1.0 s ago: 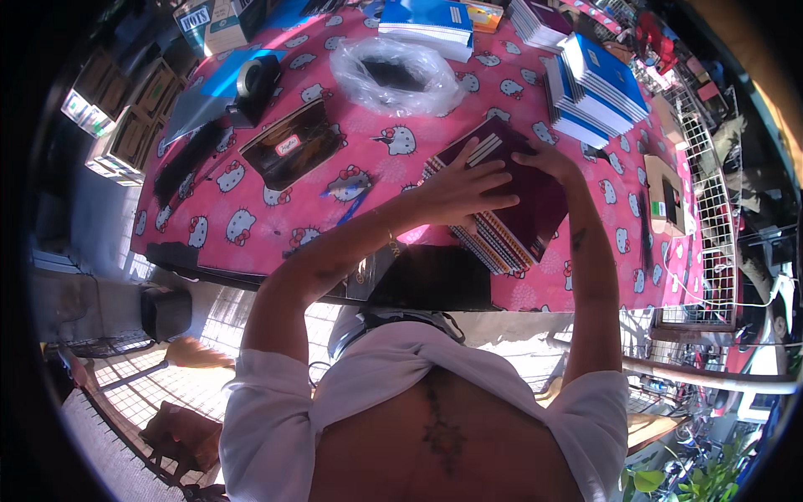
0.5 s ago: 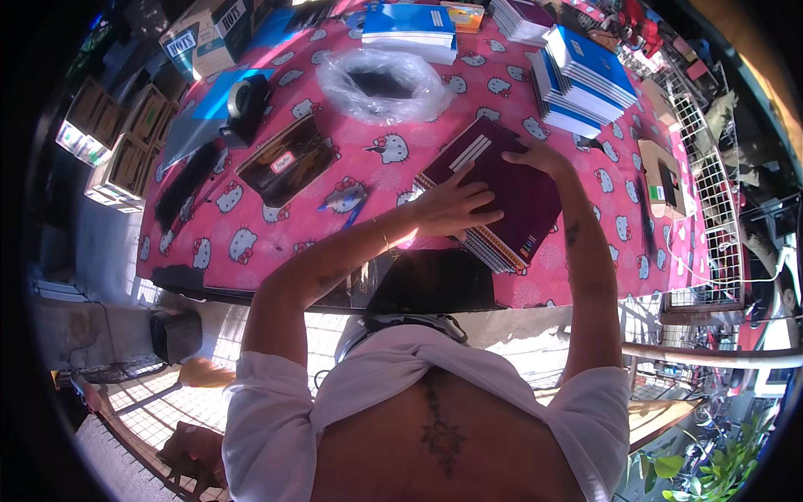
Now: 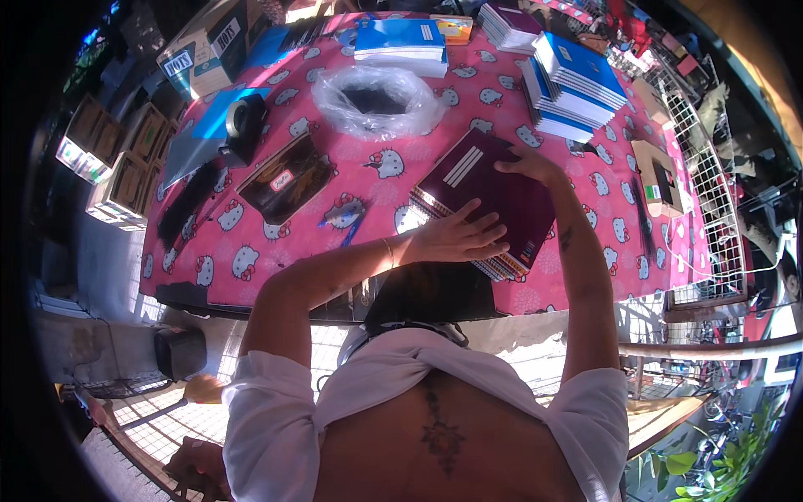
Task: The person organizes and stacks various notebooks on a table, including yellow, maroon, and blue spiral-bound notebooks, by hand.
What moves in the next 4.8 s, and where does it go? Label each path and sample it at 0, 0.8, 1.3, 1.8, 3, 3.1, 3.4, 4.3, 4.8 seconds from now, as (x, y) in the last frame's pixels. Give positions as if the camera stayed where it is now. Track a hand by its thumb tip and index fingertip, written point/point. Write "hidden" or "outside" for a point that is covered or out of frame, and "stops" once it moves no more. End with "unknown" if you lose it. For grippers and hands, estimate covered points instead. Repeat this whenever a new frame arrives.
bunch of maroon and blue spiral notebooks: (487, 198) (433, 242) (424, 258) (406, 251) (585, 59) (583, 61) (597, 70) stops
bunch of maroon and blue spiral notebooks: (494, 266) (494, 266) (494, 266) (494, 266) (494, 266) (494, 266) (494, 266) (472, 265) (498, 254)
left hand: (478, 248)/(505, 243) (369, 251)/(363, 197) (377, 276)/(379, 240) (366, 288)/(366, 277) (561, 58)/(532, 55) (561, 59)/(533, 56) (552, 71)/(521, 62) (437, 332)/(460, 325) (443, 242)/(439, 190)
right hand: (495, 167)/(505, 154) (494, 249)/(514, 202) (447, 291)/(484, 247) (431, 300)/(467, 256) (601, 58)/(597, 69) (602, 57)/(597, 69) (645, 88)/(636, 92) (489, 256)/(489, 231) (527, 258)/(546, 217)

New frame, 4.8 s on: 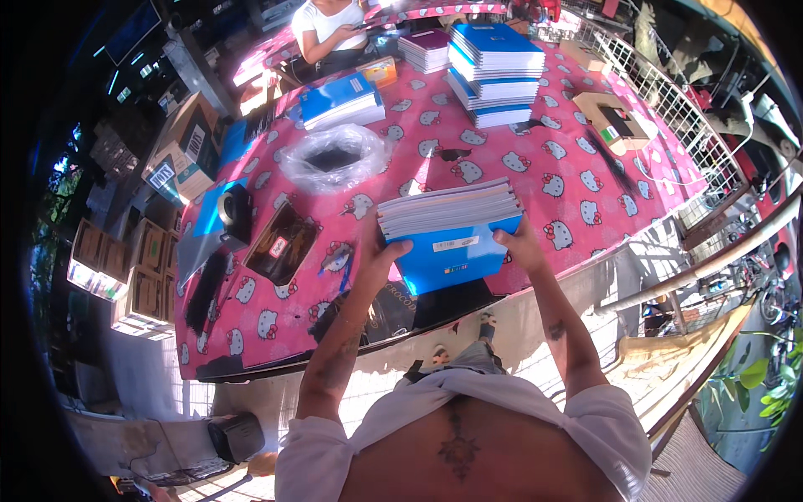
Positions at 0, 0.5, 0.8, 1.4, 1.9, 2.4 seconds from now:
bunch of maroon and blue spiral notebooks: (452, 236) (470, 233) (474, 222) outside (492, 21) (487, 36)
left hand: (409, 246)/(392, 206) (464, 242)/(433, 162) (454, 248)/(434, 209) outside (472, 7)/(456, 20) (433, 84)/(422, 84)
right hand: (491, 234)/(501, 197) (478, 257)/(494, 210) (479, 249)/(487, 207) (591, 9)/outside (542, 14)/(533, 22) (561, 56)/(553, 62)

